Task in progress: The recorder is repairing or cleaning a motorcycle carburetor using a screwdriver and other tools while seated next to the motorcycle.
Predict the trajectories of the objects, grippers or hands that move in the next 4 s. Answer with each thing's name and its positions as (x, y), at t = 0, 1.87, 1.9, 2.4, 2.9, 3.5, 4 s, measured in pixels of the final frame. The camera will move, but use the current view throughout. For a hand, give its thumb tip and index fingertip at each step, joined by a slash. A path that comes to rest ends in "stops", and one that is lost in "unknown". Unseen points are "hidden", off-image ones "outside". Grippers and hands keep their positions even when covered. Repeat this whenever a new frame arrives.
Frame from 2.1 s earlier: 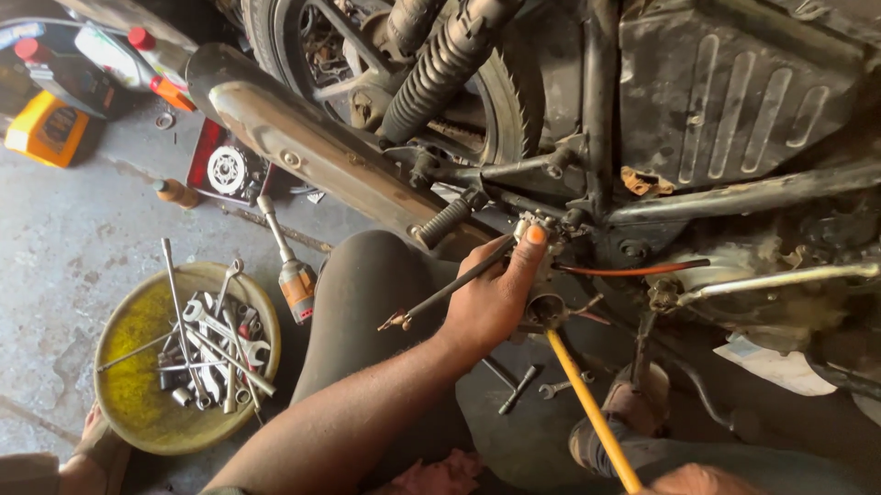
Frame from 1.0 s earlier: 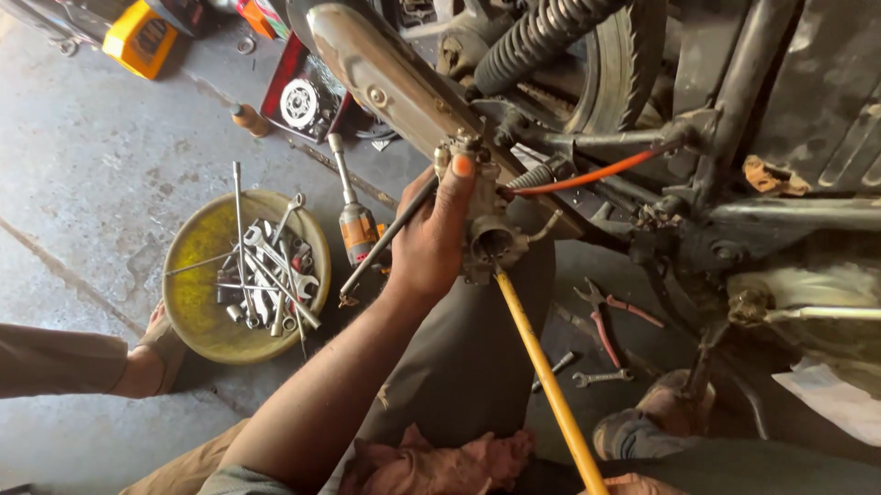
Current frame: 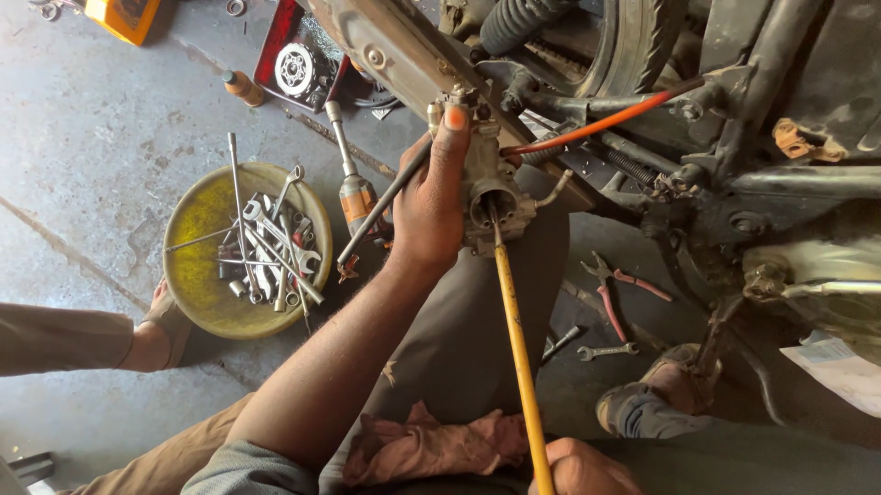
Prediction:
metal carburetor with hoses: (486, 176) (517, 185) (515, 185) (506, 192) stops
long yellow screwdriver: (522, 360) (566, 376) (565, 375) (555, 382) (544, 379) stops
left hand: (449, 118)/(479, 152) (493, 144)/(497, 174) (491, 143)/(498, 173) (483, 147)/(495, 179) (482, 150)/(491, 181) (480, 143)/(490, 181) (478, 150)/(490, 184)
right hand: (537, 461)/(545, 472) outside outside outside outside outside outside

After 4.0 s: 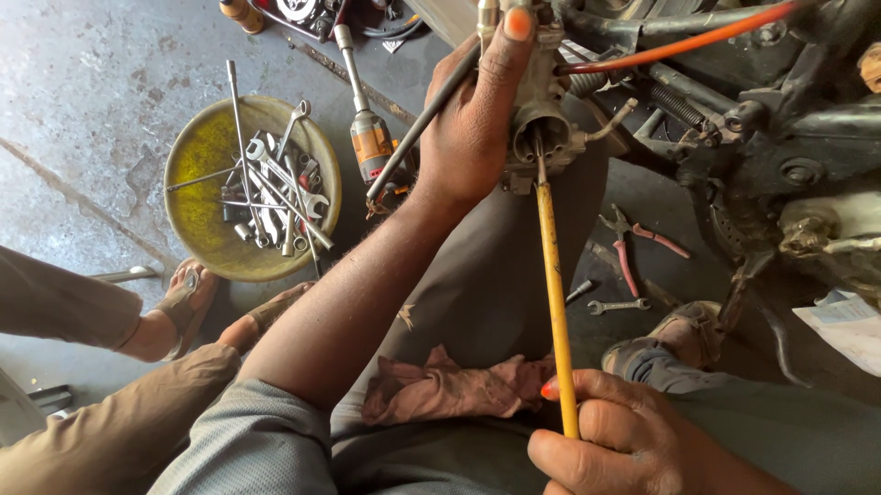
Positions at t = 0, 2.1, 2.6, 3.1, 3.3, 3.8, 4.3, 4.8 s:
metal carburetor with hoses: (538, 92) (557, 104) (563, 97) (553, 103) (547, 97) (541, 104) (558, 108) (536, 99)
long yellow screwdriver: (557, 309) (621, 308) (593, 307) (560, 306) (545, 305) (575, 310) (610, 308) (557, 298)
left hand: (510, 33)/(517, 90) (570, 51)/(554, 52) (572, 37)/(552, 59) (549, 34)/(535, 82) (534, 28)/(526, 83) (531, 35)/(528, 76) (557, 47)/(534, 87) (517, 32)/(522, 75)
right hand: (540, 476)/(585, 487) (749, 394)/(745, 400) unknown

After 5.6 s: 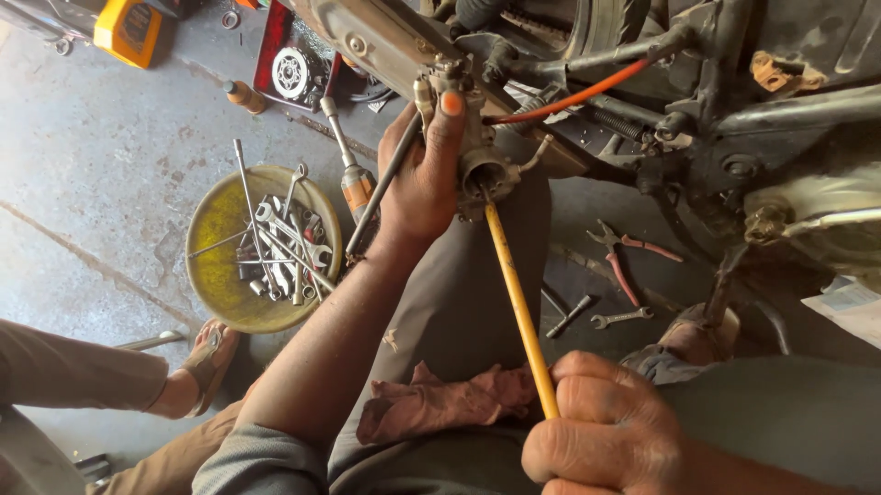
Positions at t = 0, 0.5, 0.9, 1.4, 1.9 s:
metal carburetor with hoses: (476, 147) (471, 141) (530, 152) (525, 169) (523, 166)
long yellow screwdriver: (522, 311) (514, 300) (554, 298) (616, 296) (641, 331)
left hand: (452, 99)/(459, 131) (441, 84)/(469, 105) (515, 103)/(514, 112) (528, 129)/(519, 131) (523, 126)/(514, 133)
right hand: outside outside/(582, 484) unknown

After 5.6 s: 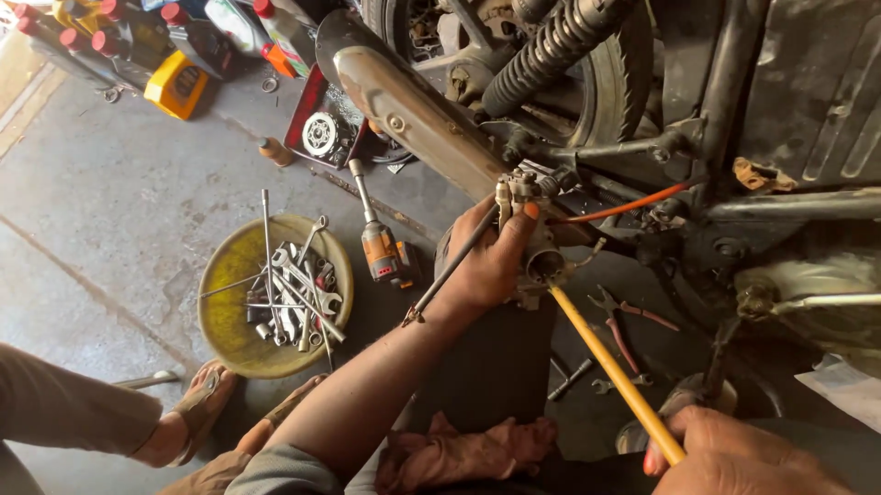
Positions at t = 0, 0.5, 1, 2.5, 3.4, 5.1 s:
metal carburetor with hoses: (538, 243) (530, 239) (524, 234) (528, 241) (510, 227) (511, 232)
long yellow screwdriver: (614, 371) (591, 379) (564, 389) (614, 396) (555, 383) hidden
left hand: (531, 208)/(524, 221) (523, 203)/(520, 220) (514, 197)/(517, 217) (519, 206)/(515, 219) (497, 194)/(502, 214) (497, 200)/(495, 220)

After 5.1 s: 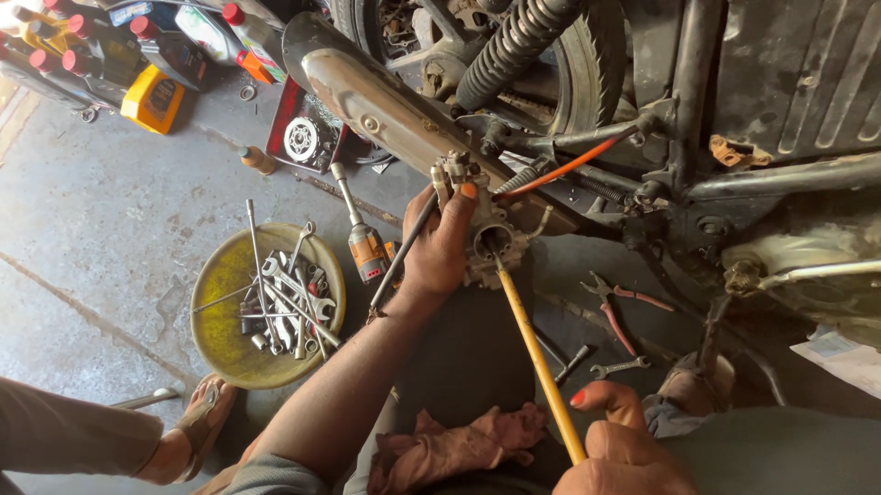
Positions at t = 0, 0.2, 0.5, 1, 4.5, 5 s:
long yellow screwdriver: hidden (528, 365) (526, 362) (533, 364) hidden (548, 362)

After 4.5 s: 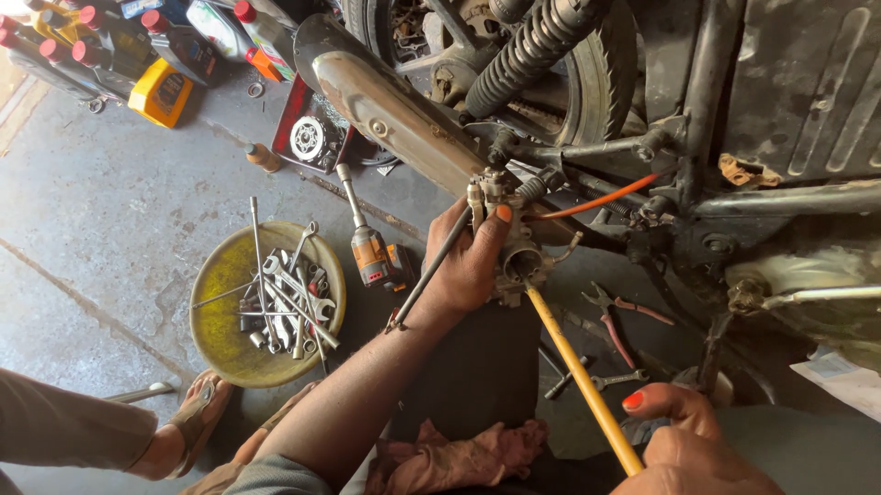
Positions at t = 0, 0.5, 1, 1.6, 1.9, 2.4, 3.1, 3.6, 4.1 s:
left hand: (504, 209)/(499, 222) (495, 202)/(493, 219) (484, 202)/(483, 220) (493, 209)/(490, 224) (495, 212)/(492, 225) (491, 209)/(490, 224) (486, 209)/(488, 224) stops

